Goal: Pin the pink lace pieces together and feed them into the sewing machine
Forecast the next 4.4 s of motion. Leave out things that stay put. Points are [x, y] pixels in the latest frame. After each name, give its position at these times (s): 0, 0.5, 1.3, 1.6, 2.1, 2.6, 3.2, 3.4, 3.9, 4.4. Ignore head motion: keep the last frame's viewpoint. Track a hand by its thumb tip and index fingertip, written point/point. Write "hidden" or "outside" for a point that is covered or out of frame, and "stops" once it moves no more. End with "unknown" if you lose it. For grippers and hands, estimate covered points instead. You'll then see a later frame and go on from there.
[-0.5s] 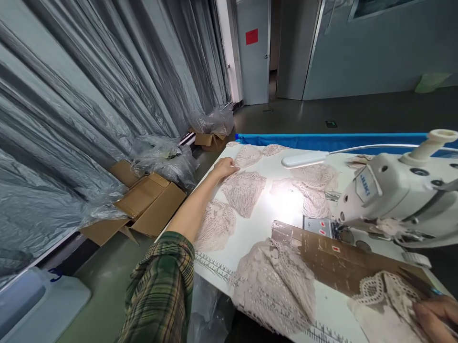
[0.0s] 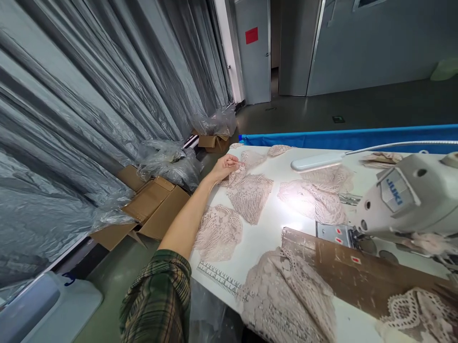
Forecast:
pink lace piece with scalloped edge: hidden outside [364, 313] [320, 273] [313, 270] [322, 278] [327, 287] stops
left hand: [243, 168]/[237, 164] [246, 172]/[249, 163] [392, 300]/[362, 282] [333, 235]/[321, 228] [364, 280]/[349, 259] [355, 255]/[349, 244] [360, 277]/[343, 259] [361, 276]/[350, 257] [361, 274]/[348, 267] [359, 272]/[349, 269]

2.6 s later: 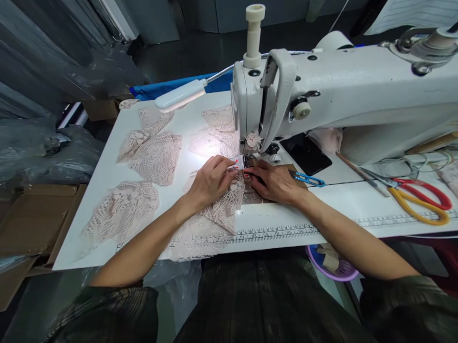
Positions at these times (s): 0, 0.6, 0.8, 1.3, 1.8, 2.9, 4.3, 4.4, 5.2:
pink lace piece with scalloped edge: [225, 202] [220, 207] stops
left hand: [238, 175]/[236, 170] [236, 188]/[229, 182] [236, 188]/[235, 178] [236, 187]/[234, 186] [235, 186]/[234, 187] [233, 182]/[229, 187] [235, 183]/[232, 185] [235, 183]/[232, 184] [233, 180]/[229, 184]
right hand: [252, 180]/[244, 170] [236, 183]/[237, 183] [237, 180]/[240, 184] [238, 182]/[241, 183] [238, 180]/[243, 184] [235, 186]/[231, 175] [244, 178]/[237, 173] [239, 181]/[234, 177] [240, 184]/[242, 187]

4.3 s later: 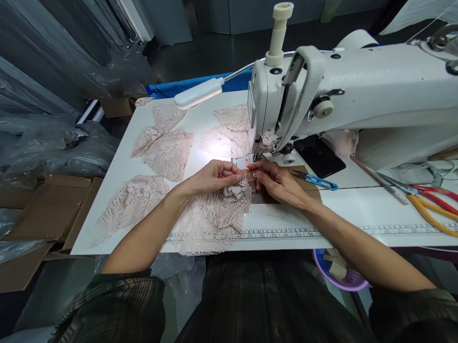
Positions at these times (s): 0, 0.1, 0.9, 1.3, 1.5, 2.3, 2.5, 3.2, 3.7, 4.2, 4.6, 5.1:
left hand: [246, 180]/[242, 183] [246, 180]/[242, 182] [244, 178]/[239, 181] [247, 180]/[242, 183] [247, 180]/[242, 183] [246, 181]/[242, 175] [247, 181]/[246, 174] [246, 179]/[241, 182] stops
right hand: [254, 176]/[247, 171] [249, 179]/[243, 175] [250, 182]/[252, 185] [247, 186]/[243, 172] [247, 179]/[247, 178] [245, 187]/[244, 179] [248, 180]/[248, 182] [249, 179]/[252, 183] [247, 183]/[245, 174] [253, 175]/[254, 177] [252, 178]/[254, 180] [247, 176]/[250, 178]

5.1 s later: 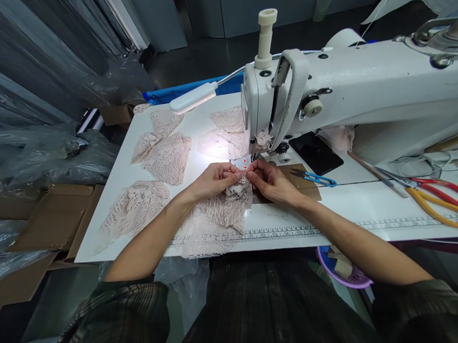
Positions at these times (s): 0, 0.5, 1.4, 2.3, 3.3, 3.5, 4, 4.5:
pink lace piece with scalloped edge: [230, 206] [230, 205] [230, 205] [230, 206] [231, 212] [225, 202] [229, 205] [241, 202]
left hand: [247, 178]/[242, 181] [244, 174]/[238, 179] [247, 180]/[243, 179] [246, 182]/[243, 181] [244, 186]/[238, 189] [236, 173]/[231, 176] [241, 171]/[232, 177] [243, 169]/[242, 162]
right hand: [246, 177]/[249, 179] [251, 178]/[252, 179] [249, 180]/[249, 182] [250, 178]/[250, 179] [267, 202]/[258, 194] [291, 190]/[287, 187] [241, 196]/[251, 201] [264, 196]/[273, 200]

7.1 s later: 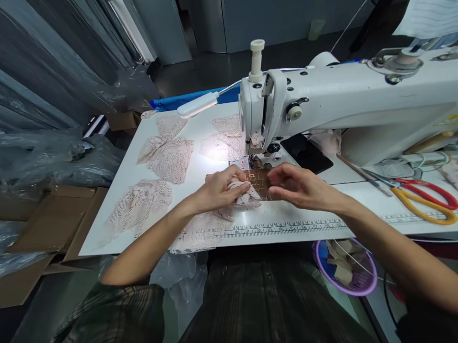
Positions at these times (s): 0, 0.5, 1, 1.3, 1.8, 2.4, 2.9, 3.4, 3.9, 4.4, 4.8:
pink lace piece with scalloped edge: [242, 197] [238, 204] [264, 223] [245, 215] [238, 202] [242, 201] [244, 198] [248, 201] stops
left hand: [250, 188]/[244, 188] [257, 215]/[258, 214] [274, 227]/[268, 226] [241, 193]/[238, 195] [245, 185]/[240, 173] [245, 187]/[241, 175] [237, 184]/[240, 188] [244, 188]/[243, 192] [246, 189]/[247, 190] [249, 197]/[248, 198] [244, 192]/[242, 198]
right hand: [272, 192]/[270, 182] [259, 223]/[259, 219] [277, 233]/[286, 234] [249, 207]/[258, 206] [248, 194]/[248, 190] [249, 181]/[251, 185] [253, 178]/[251, 182] [250, 178]/[253, 182] [254, 188]/[253, 186] [255, 187]/[255, 187] [257, 179]/[255, 182]

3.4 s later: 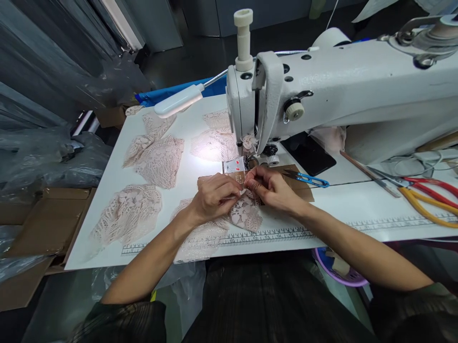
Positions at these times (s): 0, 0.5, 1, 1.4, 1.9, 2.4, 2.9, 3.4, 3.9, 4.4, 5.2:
pink lace piece with scalloped edge: [243, 210] [243, 211] [242, 214] [241, 214] [240, 208] [237, 203] [237, 202] [238, 203] [240, 200] [242, 203] [236, 219]
left hand: [240, 194]/[238, 200] [241, 196]/[242, 198] [244, 206]/[243, 208] [239, 201]/[237, 208] [237, 193]/[232, 186] [233, 181]/[229, 176] [232, 177]/[227, 180] [235, 183]/[230, 181] [228, 186]/[233, 190] [237, 191]/[233, 181] [232, 210]/[225, 194]
right hand: [245, 183]/[249, 188] [250, 196]/[249, 192] [251, 193]/[251, 193] [252, 186]/[252, 188] [243, 184]/[247, 185] [233, 184]/[236, 185] [230, 180]/[240, 182] [234, 179]/[237, 184] [245, 182]/[241, 178] [233, 182]/[242, 188] [247, 185]/[251, 189]

